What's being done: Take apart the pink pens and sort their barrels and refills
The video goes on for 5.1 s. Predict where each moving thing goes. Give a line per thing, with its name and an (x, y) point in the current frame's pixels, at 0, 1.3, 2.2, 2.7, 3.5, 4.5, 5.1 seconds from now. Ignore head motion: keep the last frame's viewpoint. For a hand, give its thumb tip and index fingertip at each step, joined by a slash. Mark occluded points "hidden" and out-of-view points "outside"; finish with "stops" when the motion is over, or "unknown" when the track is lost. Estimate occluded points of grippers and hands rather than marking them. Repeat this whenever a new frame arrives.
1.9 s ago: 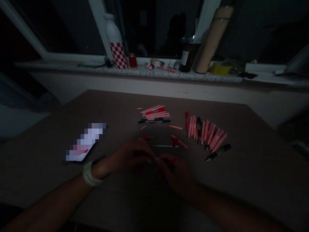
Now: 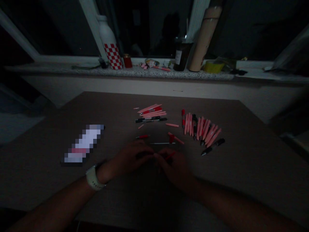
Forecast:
pink pen barrel half: (172, 125) (172, 125) (170, 126) (147, 124) (148, 137) (155, 145) (154, 143)
red pen barrel: (169, 155) (175, 136) (197, 132) (196, 145) (161, 159) (167, 157) (168, 154)
left hand: (152, 157)/(154, 155) (148, 153)/(152, 150) (167, 125)/(168, 124) (145, 127)/(147, 124) (145, 137)/(147, 134) (161, 153)/(157, 152) (161, 154)/(157, 148)
right hand: (155, 154)/(155, 160) (172, 139)/(175, 135) (185, 139)/(190, 136) (187, 155)/(181, 150) (159, 168)/(160, 176) (158, 165)/(157, 158) (159, 161)/(163, 153)

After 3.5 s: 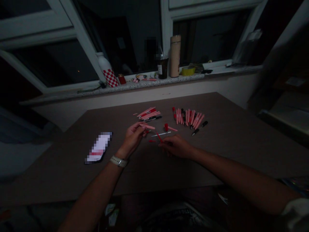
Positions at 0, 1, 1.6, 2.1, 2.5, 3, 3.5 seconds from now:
pink pen barrel half: (148, 126) (154, 131) (153, 131) (149, 128) (143, 125) (143, 124) (140, 124)
red pen barrel: (160, 140) (165, 140) (165, 137) (169, 133) (176, 122) (171, 125) hidden
red pen cap: (166, 128) (166, 128) (166, 128) (166, 128) (166, 128) (166, 126) (175, 118)
thin pen refill: hidden hidden hidden (159, 134) (155, 130) (154, 129) (152, 128)
left hand: (146, 126)/(147, 125) (159, 135)/(156, 136) (160, 137)/(157, 135) (155, 131)/(151, 129) (149, 126)/(145, 127) (148, 126)/(145, 127) (147, 125)/(144, 126)
right hand: (160, 146)/(162, 152) (159, 145)/(158, 142) (159, 143)/(162, 138) (163, 135)/(164, 135) (171, 123)/(172, 120) (165, 130)/(167, 123) (173, 121)/(174, 118)

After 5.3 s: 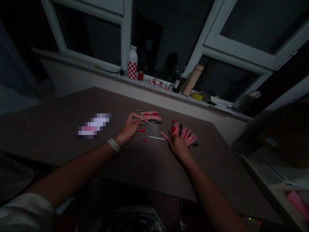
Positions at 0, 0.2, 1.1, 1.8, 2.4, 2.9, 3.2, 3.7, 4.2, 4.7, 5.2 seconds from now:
pink pen barrel half: (138, 117) (137, 116) (142, 118) (146, 122) (145, 123) (138, 118) (136, 117) (138, 118) (140, 120) (143, 120) (144, 122)
pink pen barrel half: (165, 136) (166, 134) (160, 135) (159, 134) (158, 134) (163, 131) (160, 137) (150, 140) (163, 134) (163, 133) (161, 134)
small red pen tip: (146, 140) (146, 140) (146, 140) (146, 140) (146, 140) (146, 140) (146, 140) (145, 141) (158, 130) (159, 131) (157, 132)
thin pen refill: (149, 122) (149, 122) (152, 126) hidden hidden (149, 122) (149, 122) (149, 123) (152, 125) (153, 127) (153, 128)
left hand: (144, 118)/(140, 118) (144, 118)/(140, 118) (148, 121)/(144, 121) (151, 126)/(148, 125) (151, 127)/(147, 125) (144, 119)/(139, 118) (143, 118)/(139, 118) (144, 120)/(140, 119) (147, 121)/(142, 121) (149, 123)/(144, 121) (150, 125)/(146, 125)
right hand: (166, 138)/(169, 137) (168, 137)/(170, 136) (164, 139)/(165, 138) (162, 139)/(163, 138) (162, 138)/(160, 137) (166, 136)/(164, 134) (159, 140)/(159, 139) (148, 141)/(149, 140) (160, 132)/(159, 134) (160, 132)/(159, 133) (160, 135)/(159, 133)

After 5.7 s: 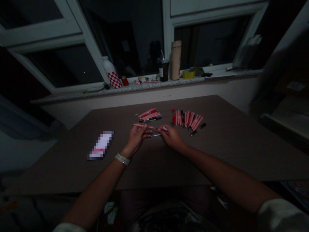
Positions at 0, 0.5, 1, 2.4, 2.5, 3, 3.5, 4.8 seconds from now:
pink pen barrel half: (139, 125) (137, 125) (136, 127) (129, 125) (128, 125) (130, 125) (132, 126) (137, 126)
pink pen barrel half: (164, 128) (162, 130) (162, 130) (161, 130) (161, 130) (160, 129) (158, 130) (156, 132)
small red pen tip: (157, 130) (155, 131) (153, 132) (149, 127) (149, 127) (149, 127) hidden hidden
left hand: (148, 125)/(146, 126) (151, 128)/(150, 128) (154, 133)/(152, 131) (148, 127)/(146, 125) (148, 126)/(147, 125) (150, 127)/(148, 126) (152, 130)/(151, 128) (154, 132)/(151, 130)
right hand: (159, 130)/(159, 131) (157, 132)/(158, 133) (156, 133)/(158, 134) (157, 131)/(160, 132) (157, 131)/(160, 133) (157, 131)/(161, 133) (156, 132)/(160, 133) (155, 135)/(158, 136)

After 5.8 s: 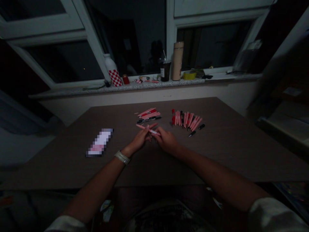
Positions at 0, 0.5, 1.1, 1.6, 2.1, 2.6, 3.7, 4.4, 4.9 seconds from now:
pink pen barrel half: (141, 127) (143, 128) (144, 128) (144, 128) (143, 129) (144, 129) (143, 130) (148, 131) (149, 134)
pink pen barrel half: (155, 132) (154, 134) (153, 134) (152, 135) (151, 135) (151, 136) (160, 133) (161, 133) (158, 135)
left hand: (149, 126)/(157, 125) (151, 128)/(159, 126) (152, 129)/(160, 126) (151, 129)/(158, 126) (150, 129)/(159, 127) (150, 130)/(159, 129) (149, 129)/(149, 132) (153, 132)/(152, 132) (155, 135)/(154, 135)
right hand: (153, 135)/(154, 134) (152, 133)/(151, 139) (152, 133)/(154, 140) (152, 134)/(153, 137) (151, 134)/(152, 138) (151, 134)/(154, 139) (155, 135)/(157, 134) (155, 135)/(157, 134) (156, 135)/(159, 138)

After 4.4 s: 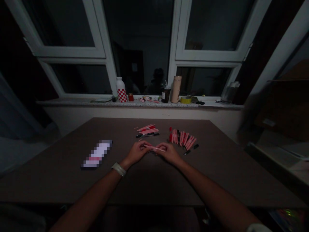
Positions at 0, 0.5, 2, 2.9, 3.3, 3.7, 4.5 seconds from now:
left hand: (153, 148)/(152, 147) (154, 151)/(152, 150) (154, 151)/(154, 150) (152, 147)/(151, 154) (153, 150)/(153, 154) (152, 151)/(153, 150) (150, 148)/(152, 147)
right hand: (155, 150)/(156, 150) (155, 150)/(157, 154) (155, 152)/(157, 154) (155, 152)/(157, 155) (156, 152)/(160, 160) (156, 152)/(158, 157) (167, 137)/(159, 143)

